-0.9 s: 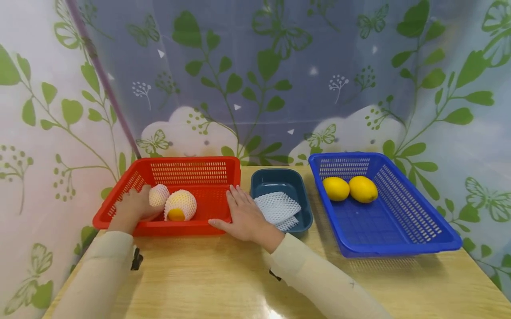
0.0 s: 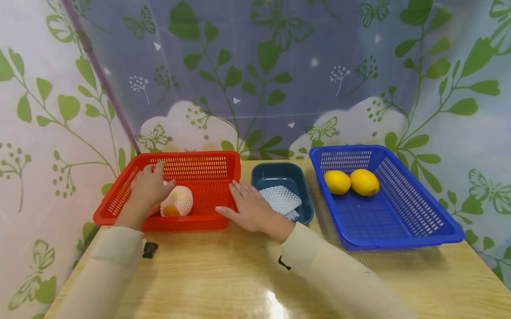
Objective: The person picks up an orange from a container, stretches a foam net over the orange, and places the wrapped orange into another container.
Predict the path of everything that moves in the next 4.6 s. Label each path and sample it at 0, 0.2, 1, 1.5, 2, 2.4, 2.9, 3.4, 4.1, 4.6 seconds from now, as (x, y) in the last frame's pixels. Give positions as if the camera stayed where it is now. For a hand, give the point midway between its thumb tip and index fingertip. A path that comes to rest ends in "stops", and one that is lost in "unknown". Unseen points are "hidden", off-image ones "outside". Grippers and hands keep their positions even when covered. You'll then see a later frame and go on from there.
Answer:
orange: (365, 183) (365, 183) (365, 183) (365, 183) (365, 183) (366, 183) (365, 182) (367, 181) (366, 160) (345, 158)
left hand: (175, 172) (193, 168) (274, 186) (328, 206) (344, 217) (344, 220) unknown
right hand: (226, 195) (237, 190) (315, 172) (342, 170) (349, 178) (350, 178) (352, 178) (356, 176) (353, 157) (333, 155)

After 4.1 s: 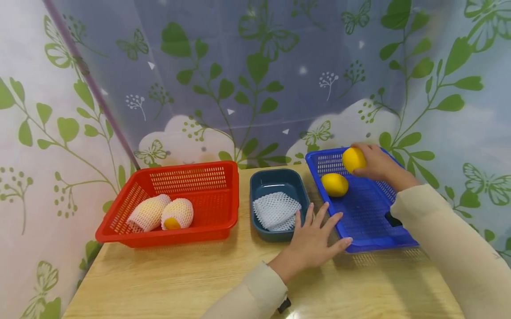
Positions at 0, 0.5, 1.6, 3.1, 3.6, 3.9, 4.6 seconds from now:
orange: (356, 160) (332, 159) (272, 214) (266, 219) (263, 225) (262, 225) (263, 220)
right hand: (347, 159) (327, 158) (276, 213) (274, 211) (269, 225) (269, 223) (275, 210)

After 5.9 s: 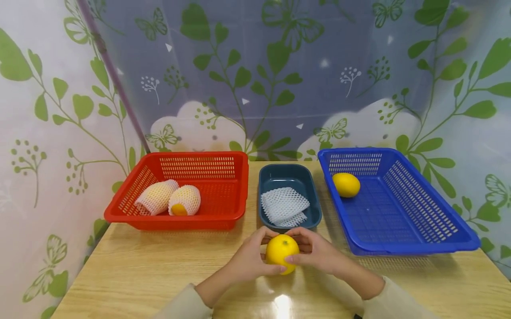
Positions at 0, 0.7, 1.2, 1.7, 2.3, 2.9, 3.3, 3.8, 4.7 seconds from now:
left hand: (282, 247) (281, 248) (282, 247) (282, 247) (283, 247) (283, 248) (279, 235) (265, 205) (273, 208)
right hand: (284, 242) (284, 243) (286, 218) (286, 206) (292, 205) (292, 200) (296, 194) (303, 193) (300, 192)

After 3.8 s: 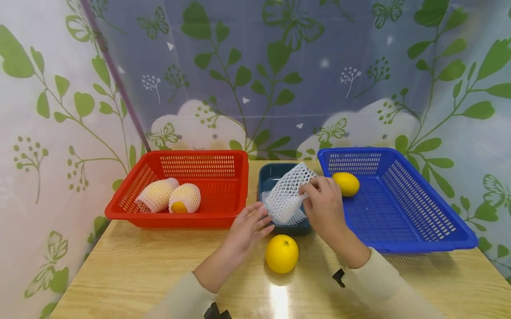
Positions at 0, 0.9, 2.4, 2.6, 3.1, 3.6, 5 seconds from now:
orange: (282, 253) (282, 253) (282, 253) (282, 253) (282, 253) (281, 254) (280, 216)
white foam net: (288, 193) (287, 194) (283, 228) (283, 235) (282, 252) (283, 249) (282, 207)
left hand: (265, 204) (273, 206) (269, 226) (269, 231) (268, 245) (270, 241) (267, 198)
right hand: (303, 192) (300, 190) (297, 222) (296, 228) (293, 239) (295, 238) (291, 201)

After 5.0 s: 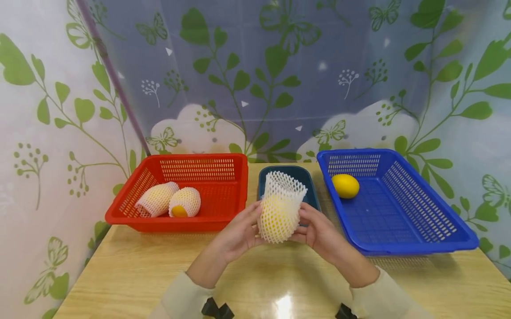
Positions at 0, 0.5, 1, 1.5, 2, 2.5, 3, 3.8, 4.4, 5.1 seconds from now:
white foam net: (281, 209) (282, 210) (284, 215) (282, 219) (281, 219) (285, 224) (282, 224) (287, 226) (283, 226) (280, 223)

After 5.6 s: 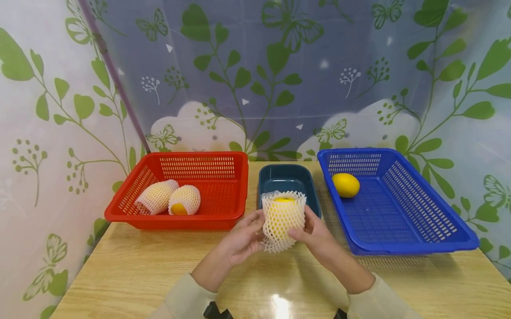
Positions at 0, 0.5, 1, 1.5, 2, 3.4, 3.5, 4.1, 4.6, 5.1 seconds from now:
orange: (284, 220) (285, 222) (284, 223) (281, 224) (280, 225) (283, 231) (283, 231) (273, 227) (269, 222) (235, 196)
white foam net: (283, 222) (285, 224) (284, 224) (281, 226) (280, 227) (285, 233) (285, 233) (273, 226) (269, 221) (235, 195)
left hand: (269, 209) (270, 213) (266, 203) (271, 210) (271, 211) (279, 217) (278, 216) (264, 214) (258, 207) (228, 185)
right hand: (287, 210) (287, 211) (287, 213) (286, 213) (285, 213) (290, 217) (290, 216) (293, 216) (290, 212) (279, 202)

